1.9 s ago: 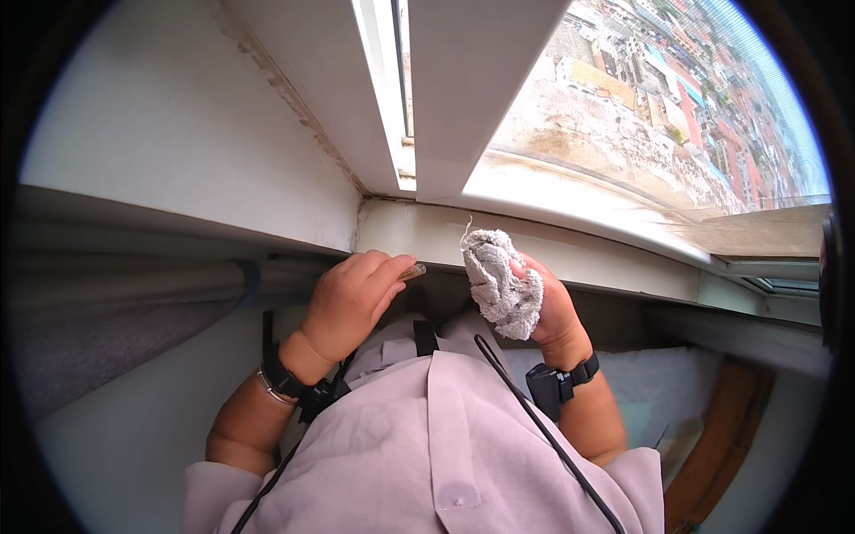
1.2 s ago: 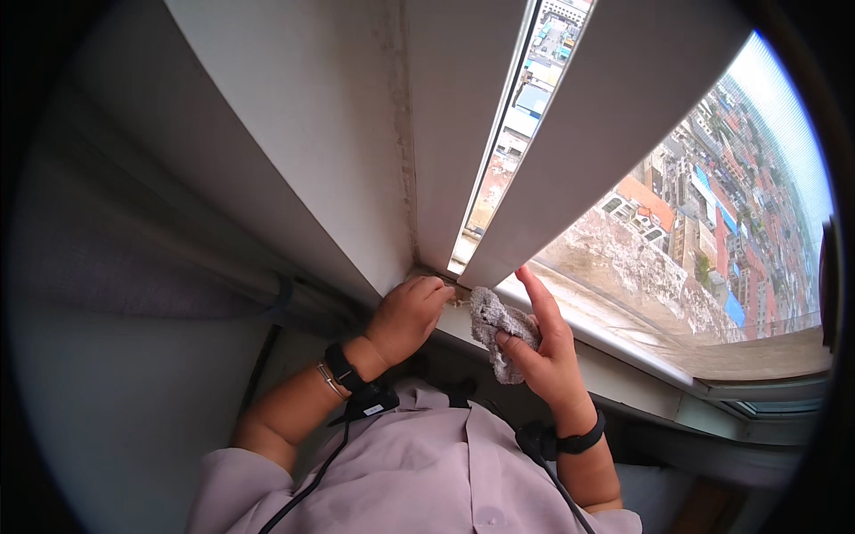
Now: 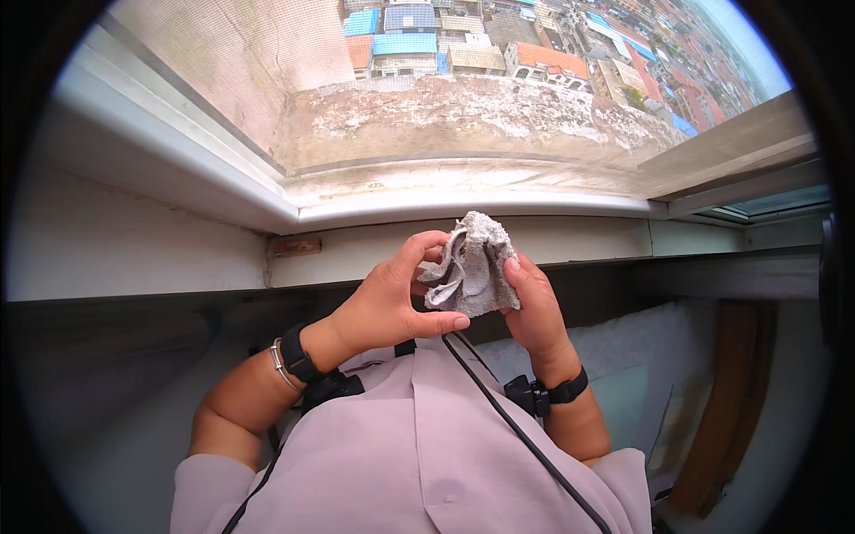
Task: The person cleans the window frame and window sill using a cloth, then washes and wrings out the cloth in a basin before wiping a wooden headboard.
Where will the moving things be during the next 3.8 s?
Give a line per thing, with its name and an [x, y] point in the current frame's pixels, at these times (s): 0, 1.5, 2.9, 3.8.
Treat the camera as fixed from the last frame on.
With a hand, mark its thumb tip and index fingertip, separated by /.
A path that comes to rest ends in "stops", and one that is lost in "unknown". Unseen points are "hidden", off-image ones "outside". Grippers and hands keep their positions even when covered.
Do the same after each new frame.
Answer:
gray cleaning cloth: [470, 267] [528, 308] [491, 251] [500, 239]
left hand: [466, 316]/[452, 247] [501, 304]/[507, 281] [441, 264]/[455, 215] [477, 207]/[465, 192]
right hand: [505, 257]/[477, 240] [589, 309]/[585, 308] [511, 287]/[517, 247] [541, 259]/[547, 218]

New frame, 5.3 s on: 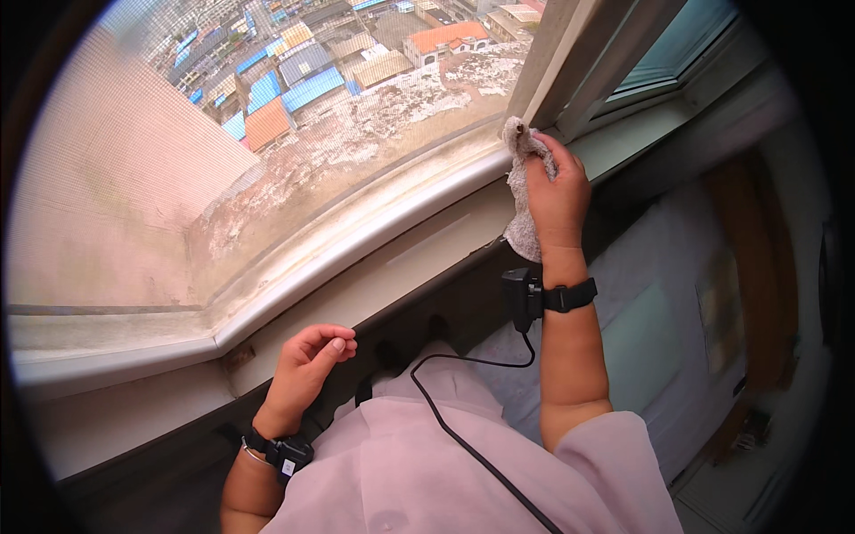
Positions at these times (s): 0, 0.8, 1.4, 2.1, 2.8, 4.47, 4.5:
gray cleaning cloth: [524, 187] [558, 190] [385, 222] [219, 334] [241, 329] [262, 349] [255, 351]
left hand: [340, 339]/[349, 334] [320, 342]/[327, 337] [307, 355]/[316, 348] [269, 406]/[273, 398] [279, 400]/[284, 392] [259, 374]/[225, 347] [256, 374]/[226, 347]
right hand: [532, 158]/[535, 136] [575, 160]/[582, 150] [380, 234]/[386, 217] [234, 335]/[220, 326] [265, 331]/[242, 317] [284, 349]/[251, 335] [276, 353]/[240, 337]

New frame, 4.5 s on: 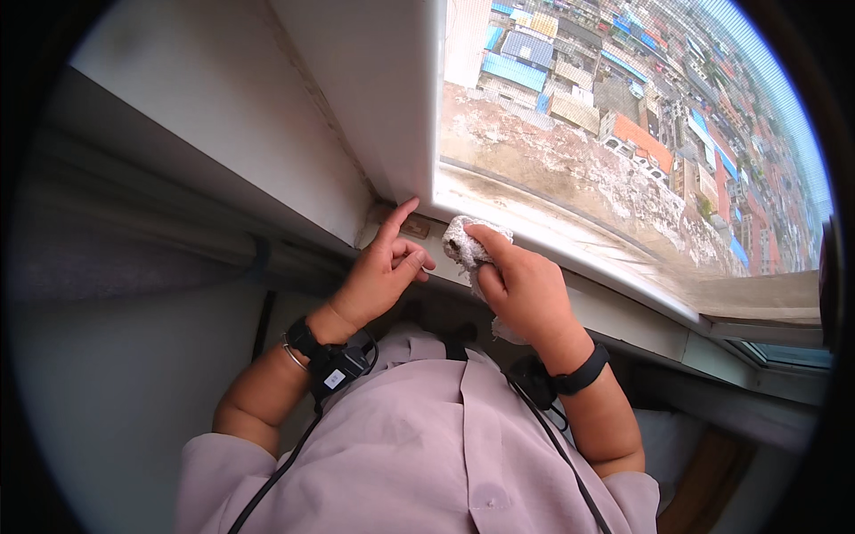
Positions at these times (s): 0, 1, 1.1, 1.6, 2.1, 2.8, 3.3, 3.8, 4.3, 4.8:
gray cleaning cloth: [470, 246] [506, 252] [513, 296] [447, 287] [435, 248] [650, 327] [688, 333] [562, 273] [719, 332] [728, 348]
left hand: [422, 254]/[413, 202] [424, 278]/[436, 268] [429, 283]/[441, 261] [447, 304]/[453, 268] [440, 232]/[433, 226] [650, 340]/[662, 308] [587, 320]/[595, 316] [538, 272]/[546, 267] [550, 274]/[555, 270] [586, 283]/[590, 282]
right hand: [486, 267]/[474, 222] [513, 271]/[507, 235] [511, 283]/[509, 258] [455, 283]/[455, 274] [455, 233]/[446, 247] [662, 317]/[653, 304] [709, 331]/[706, 333] [552, 299]/[565, 298] [722, 334]/[727, 339] [725, 351]/[727, 356]

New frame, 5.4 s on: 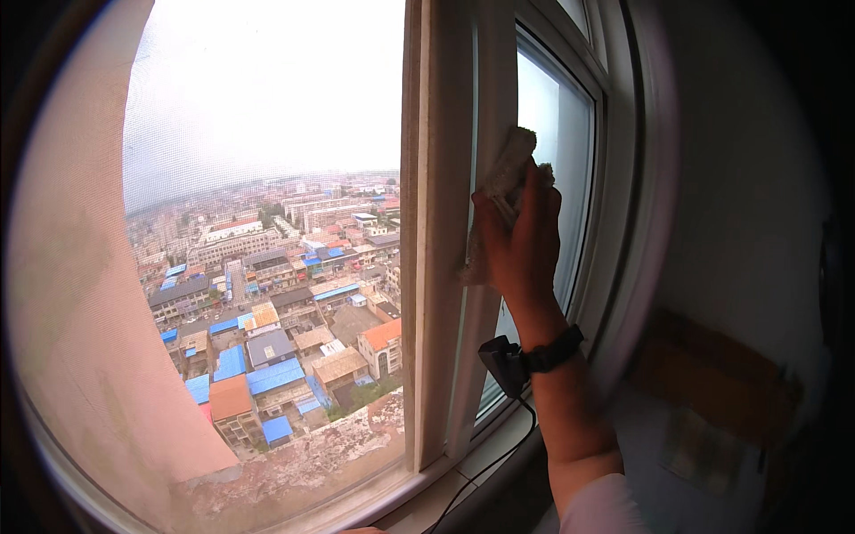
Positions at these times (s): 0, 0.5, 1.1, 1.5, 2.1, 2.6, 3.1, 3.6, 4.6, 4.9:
gray cleaning cloth: [502, 184] [481, 47] [496, 96] [529, 113] [518, 157] [521, 62] [514, 32] outside hidden hidden
white-framed sliding window sash: [537, 234] [537, 234] [531, 228] [533, 224] [468, 217] stops
left hand: outside [395, 531]/[406, 525] outside [384, 524]/[395, 516] [384, 532]/[394, 526] outside [396, 528]/[403, 530] [388, 532]/[395, 527] unknown
right hand: [483, 203]/[531, 163] [478, 40]/[489, 5] [505, 67]/[498, 52] [527, 68]/[525, 40] [515, 112]/[503, 96] [518, 25]/[504, 3] [514, 2]/[509, 8] unknown

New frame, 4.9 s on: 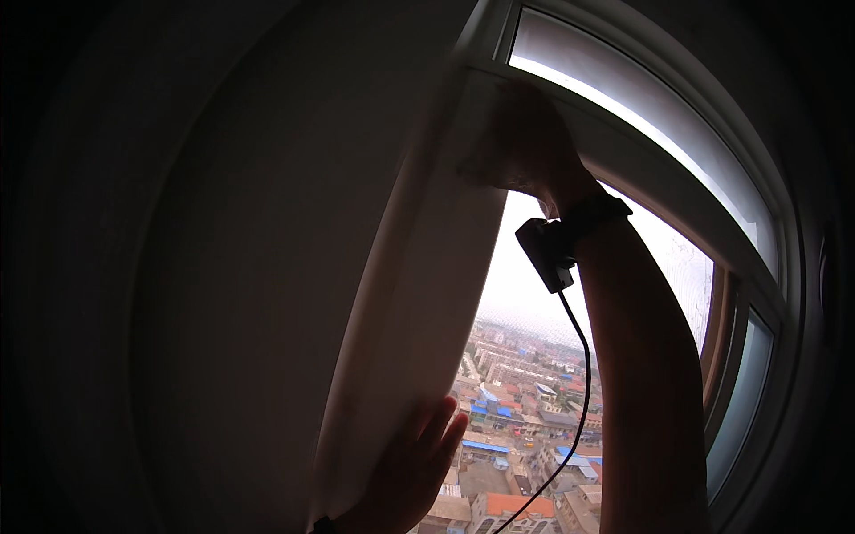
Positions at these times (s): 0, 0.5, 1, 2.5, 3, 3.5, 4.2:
gray cleaning cloth: [492, 150] [442, 235] [429, 228] [333, 406] [262, 462] outside outside
left hand: [435, 457]/[464, 417] [425, 452]/[440, 408] [405, 455]/[407, 410] [317, 449]/[339, 431] [254, 499]/[267, 476] outside outside
right hand: [500, 112]/[505, 100] [440, 196]/[439, 162] [422, 178]/[424, 166] outside outside outside outside

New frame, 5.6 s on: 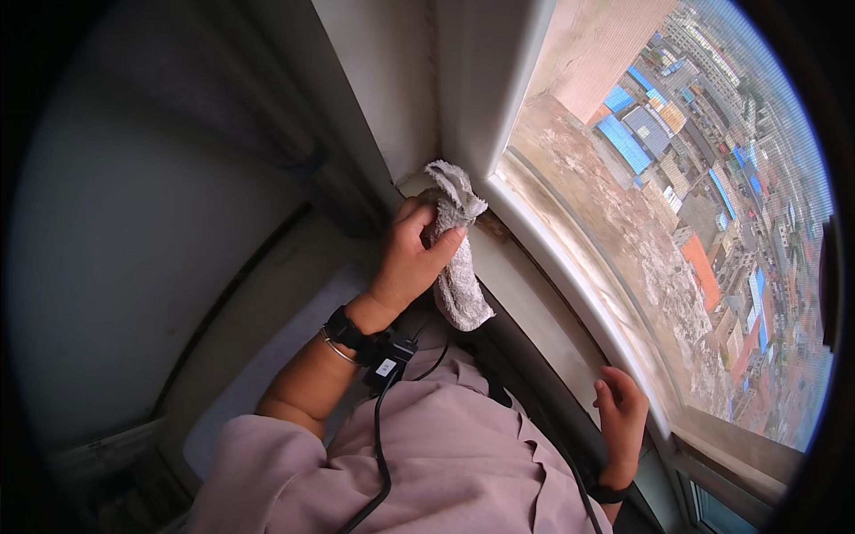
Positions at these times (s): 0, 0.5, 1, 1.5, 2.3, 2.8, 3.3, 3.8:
gray cleaning cloth: [457, 243] [498, 269] [445, 122] [520, 244] [648, 426] [641, 494] [635, 492] [629, 498]
left hand: [462, 232]/[459, 215] [490, 246]/[495, 227] [452, 125]/[433, 96] [518, 241]/[531, 218] [641, 419]/[657, 420] [627, 502]/[643, 500] [656, 499]/[666, 497] [691, 464]/[697, 467]
right hand: [600, 385]/[605, 372] [592, 382]/[597, 369] [598, 402]/[605, 390] [604, 419]/[611, 410] [614, 483]/[618, 475] [629, 501]/[646, 485] [639, 492]/[650, 479] [645, 496]/[645, 490]

